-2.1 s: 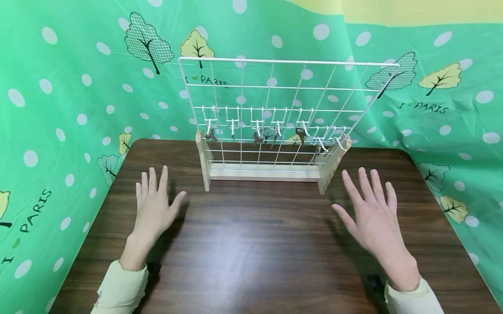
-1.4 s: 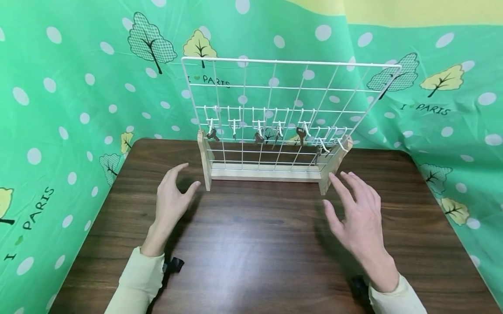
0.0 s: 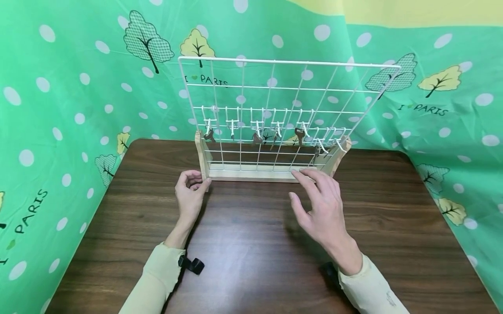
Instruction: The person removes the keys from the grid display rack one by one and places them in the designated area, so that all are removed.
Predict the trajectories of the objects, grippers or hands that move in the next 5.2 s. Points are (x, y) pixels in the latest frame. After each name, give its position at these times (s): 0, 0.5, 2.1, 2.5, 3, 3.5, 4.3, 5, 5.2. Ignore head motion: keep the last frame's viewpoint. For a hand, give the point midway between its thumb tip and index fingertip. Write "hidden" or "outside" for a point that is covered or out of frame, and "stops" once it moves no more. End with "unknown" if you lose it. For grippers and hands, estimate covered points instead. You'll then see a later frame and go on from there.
silver key: (210, 136) (210, 136) (210, 136) (210, 136) (210, 136) (210, 136) (208, 141) (206, 148) (207, 152)
right hand: (301, 182) (276, 180) (228, 151) (221, 145) (216, 137) (214, 133) (216, 136) (214, 141) (215, 144)

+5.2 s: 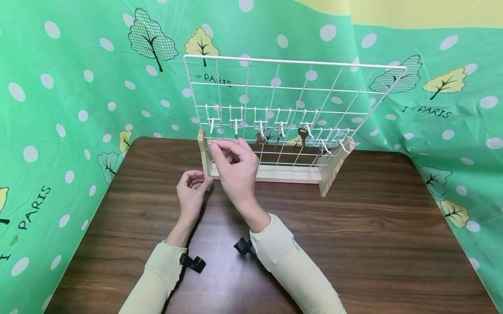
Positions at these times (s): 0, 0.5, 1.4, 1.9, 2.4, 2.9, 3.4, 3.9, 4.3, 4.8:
silver key: (210, 151) (214, 160) (216, 174) (224, 180) (224, 187) (223, 194) (222, 201) (222, 204) stops
right hand: (218, 144) (223, 149) (228, 165) (234, 172) (234, 180) (233, 188) (231, 194) (230, 199) stops

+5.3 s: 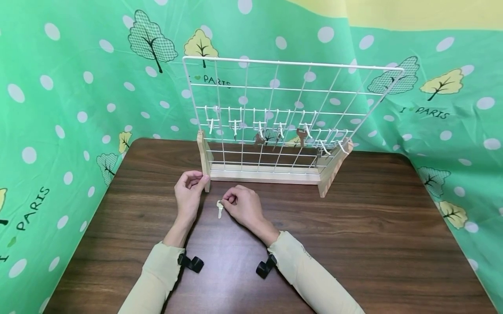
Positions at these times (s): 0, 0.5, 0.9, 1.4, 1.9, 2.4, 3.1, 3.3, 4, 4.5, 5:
right hand: (230, 202) (230, 202) (229, 201) (228, 201) (228, 198) (230, 191) (232, 180) (233, 177) (242, 152) (243, 141) (241, 135)

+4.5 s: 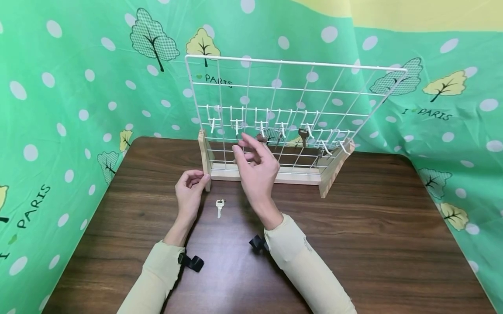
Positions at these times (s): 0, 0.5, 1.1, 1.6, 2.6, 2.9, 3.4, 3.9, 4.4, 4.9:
silver key: (237, 133) (237, 133) (237, 133) (233, 135) (233, 143) (234, 144) (234, 149) (234, 159) (236, 169) (239, 183)
right hand: (245, 140) (243, 135) (242, 130) (244, 131) (246, 135) (247, 135) (246, 140) (245, 151) (248, 161) (251, 176)

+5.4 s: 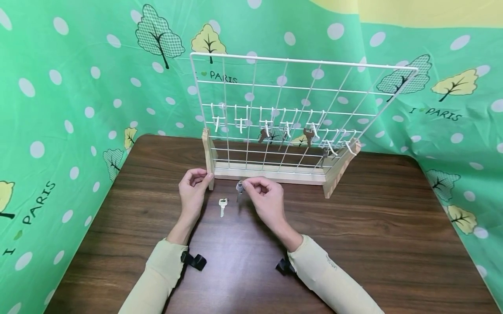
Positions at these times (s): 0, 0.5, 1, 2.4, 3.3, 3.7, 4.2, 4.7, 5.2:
silver key: (240, 190) (240, 195) (238, 200) (236, 205) stops
right hand: (251, 184) (251, 188) (248, 194) (247, 198) (247, 198) (248, 198) (248, 197) (249, 195) (249, 193)

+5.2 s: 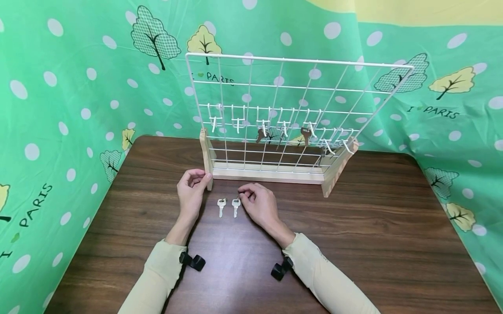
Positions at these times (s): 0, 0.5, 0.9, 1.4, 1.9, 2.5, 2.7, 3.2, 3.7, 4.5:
right hand: (247, 194) (250, 189) (252, 184) (254, 179) (257, 175) (266, 164) (270, 160) (275, 149) (276, 141) (270, 136)

